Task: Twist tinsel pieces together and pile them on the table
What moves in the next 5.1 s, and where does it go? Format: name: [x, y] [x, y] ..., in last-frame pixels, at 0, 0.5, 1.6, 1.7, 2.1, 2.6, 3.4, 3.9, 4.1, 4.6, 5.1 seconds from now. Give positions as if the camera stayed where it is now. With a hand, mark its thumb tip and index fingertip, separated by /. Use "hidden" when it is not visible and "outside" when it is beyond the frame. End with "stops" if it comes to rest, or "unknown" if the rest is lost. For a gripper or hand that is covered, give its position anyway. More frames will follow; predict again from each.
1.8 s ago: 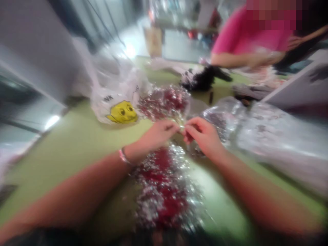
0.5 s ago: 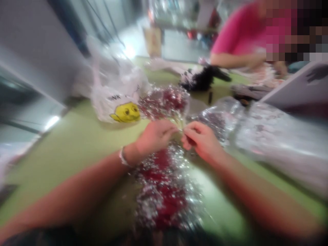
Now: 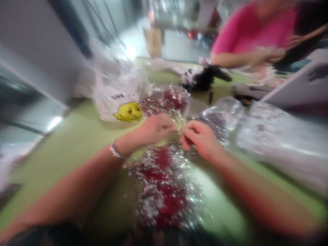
red and silver tinsel piece: hidden hidden [160, 102] [159, 101] [180, 122] [179, 132] hidden hidden hidden hidden hidden
red and silver tinsel piece: hidden hidden hidden hidden hidden hidden [162, 122] [180, 127] [180, 129] [178, 138] hidden
left hand: [176, 127]/[172, 134] [163, 126]/[160, 128] [159, 104]/[158, 103] [158, 102]/[157, 103] [178, 123]/[174, 127] [174, 131]/[175, 134] [168, 116]/[164, 125] [178, 130]/[174, 138] [176, 130]/[172, 138] [174, 132]/[172, 136] [168, 123]/[167, 127]
right hand: [181, 130]/[184, 135] [191, 124]/[194, 132] [191, 128]/[191, 131] [191, 128]/[192, 131] [188, 125]/[185, 123] [184, 132]/[183, 136] [195, 128]/[195, 129] [184, 129]/[180, 130] [183, 130]/[180, 132] [180, 142]/[183, 149] [195, 127]/[196, 128]

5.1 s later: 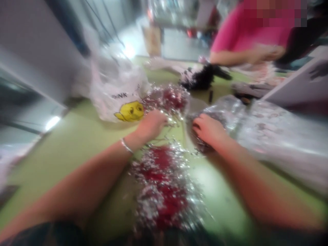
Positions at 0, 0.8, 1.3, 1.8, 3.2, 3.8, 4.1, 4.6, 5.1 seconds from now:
red and silver tinsel piece: hidden hidden [164, 114] [174, 119] hidden hidden hidden hidden hidden
red and silver tinsel piece: hidden hidden hidden hidden hidden hidden [165, 113] [181, 127] [179, 126]
left hand: [167, 123]/[166, 126] [160, 116]/[158, 113] [163, 120]/[163, 124] [170, 121]/[171, 126] [169, 129]/[166, 129] [164, 120]/[165, 122] [163, 116]/[165, 114] [179, 130]/[176, 137] [177, 129]/[176, 134]
right hand: [194, 126]/[196, 127] [195, 124]/[197, 127] [195, 127]/[196, 128] [190, 125]/[185, 124] [187, 129]/[191, 138] [191, 132]/[192, 134] [191, 125]/[189, 128] [184, 126]/[184, 129] [184, 128]/[185, 133]

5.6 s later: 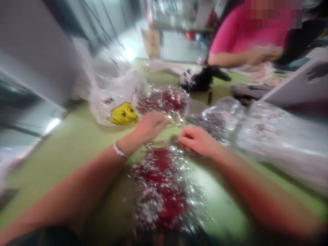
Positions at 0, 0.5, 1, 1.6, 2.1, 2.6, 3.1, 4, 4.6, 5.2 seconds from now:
red and silver tinsel piece: hidden hidden [166, 114] [180, 128] [181, 136] hidden hidden hidden hidden hidden
red and silver tinsel piece: hidden hidden hidden hidden hidden hidden hidden [168, 114] [180, 130] hidden
left hand: [174, 127]/[170, 133] [165, 129]/[164, 132] [165, 118]/[166, 119] [178, 130]/[175, 137] [176, 136]/[176, 141] [160, 125]/[163, 125] [168, 126]/[166, 129] [167, 117]/[168, 117] [175, 131]/[175, 135] [168, 131]/[168, 135]
right hand: [179, 139]/[182, 145] [195, 134]/[190, 135] [191, 129]/[189, 131] [186, 129]/[183, 131] [184, 135]/[188, 142] [185, 129]/[190, 138] [192, 127]/[193, 130] [186, 129]/[183, 130] [185, 131]/[183, 134] [186, 130]/[184, 135]

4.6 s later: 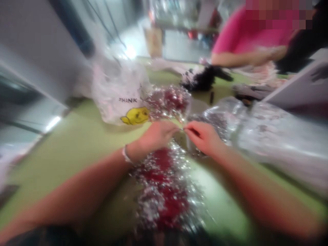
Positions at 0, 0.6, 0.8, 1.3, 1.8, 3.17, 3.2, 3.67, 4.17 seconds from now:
red and silver tinsel piece: hidden hidden hidden [164, 110] [182, 128] [176, 143] [174, 142] hidden hidden
left hand: [177, 130]/[176, 134] [170, 130]/[169, 134] [170, 131]/[169, 135] [166, 109]/[167, 114] [181, 132]/[178, 140] [161, 120]/[165, 120] [160, 121]/[164, 120] [168, 126]/[167, 129] [156, 102]/[154, 105]
right hand: [186, 131]/[184, 134] [187, 130]/[185, 134] [201, 123]/[199, 127] [195, 127]/[195, 130] [186, 130]/[184, 132] [182, 141]/[189, 150] [182, 139]/[190, 149] [198, 125]/[198, 130] [200, 132]/[199, 133]

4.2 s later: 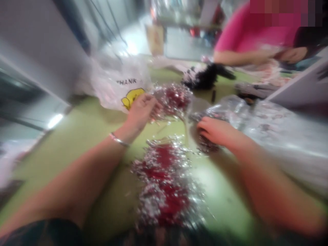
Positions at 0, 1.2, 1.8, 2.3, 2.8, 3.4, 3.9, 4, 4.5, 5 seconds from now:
red and silver tinsel piece: [156, 105] [182, 126] [182, 125] [179, 132] hidden hidden hidden hidden hidden hidden
large red and silver tinsel pile: [168, 184] [168, 184] [168, 184] [168, 184] [168, 184] [168, 182] [169, 190] [169, 190] [167, 188] [167, 188]
red and silver tinsel piece: hidden hidden hidden hidden hidden hidden hidden hidden [174, 123] [183, 126]
left hand: [157, 100]/[156, 103] [181, 127]/[180, 130] [180, 126]/[179, 130] [175, 126]/[175, 129] [166, 132]/[165, 136] [174, 129]/[174, 134] [181, 157]/[181, 162] [179, 156]/[180, 159] [172, 130]/[172, 133] [180, 127]/[180, 134]
right hand: [201, 131]/[200, 131] [188, 128]/[186, 131] [188, 128]/[186, 130] [184, 134]/[186, 141] [202, 119]/[201, 125] [200, 138]/[201, 140] [198, 129]/[198, 132] [198, 126]/[198, 128] [191, 127]/[185, 123] [187, 128]/[183, 129]

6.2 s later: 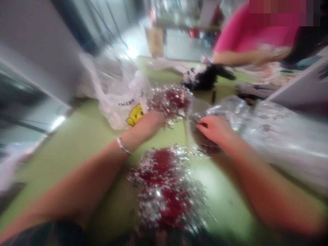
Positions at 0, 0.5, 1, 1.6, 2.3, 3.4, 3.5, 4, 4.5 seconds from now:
red and silver tinsel piece: hidden [167, 113] [156, 105] [182, 125] [178, 142] hidden hidden hidden hidden
red and silver tinsel piece: hidden hidden hidden hidden hidden [155, 105] [149, 102] [178, 122] [181, 124]
left hand: [163, 123]/[162, 125] [167, 114]/[167, 117] [155, 106]/[159, 105] [178, 128]/[178, 134] [172, 126]/[173, 128] [155, 103]/[155, 104] [146, 96]/[146, 99] [176, 124]/[178, 127] [179, 126]/[180, 130]
right hand: [198, 125]/[200, 129] [194, 132]/[194, 134] [193, 129]/[190, 130] [189, 129]/[184, 129] [183, 144]/[183, 151] [198, 132]/[199, 136] [198, 129]/[198, 130] [188, 130]/[185, 131] [188, 127]/[183, 128]

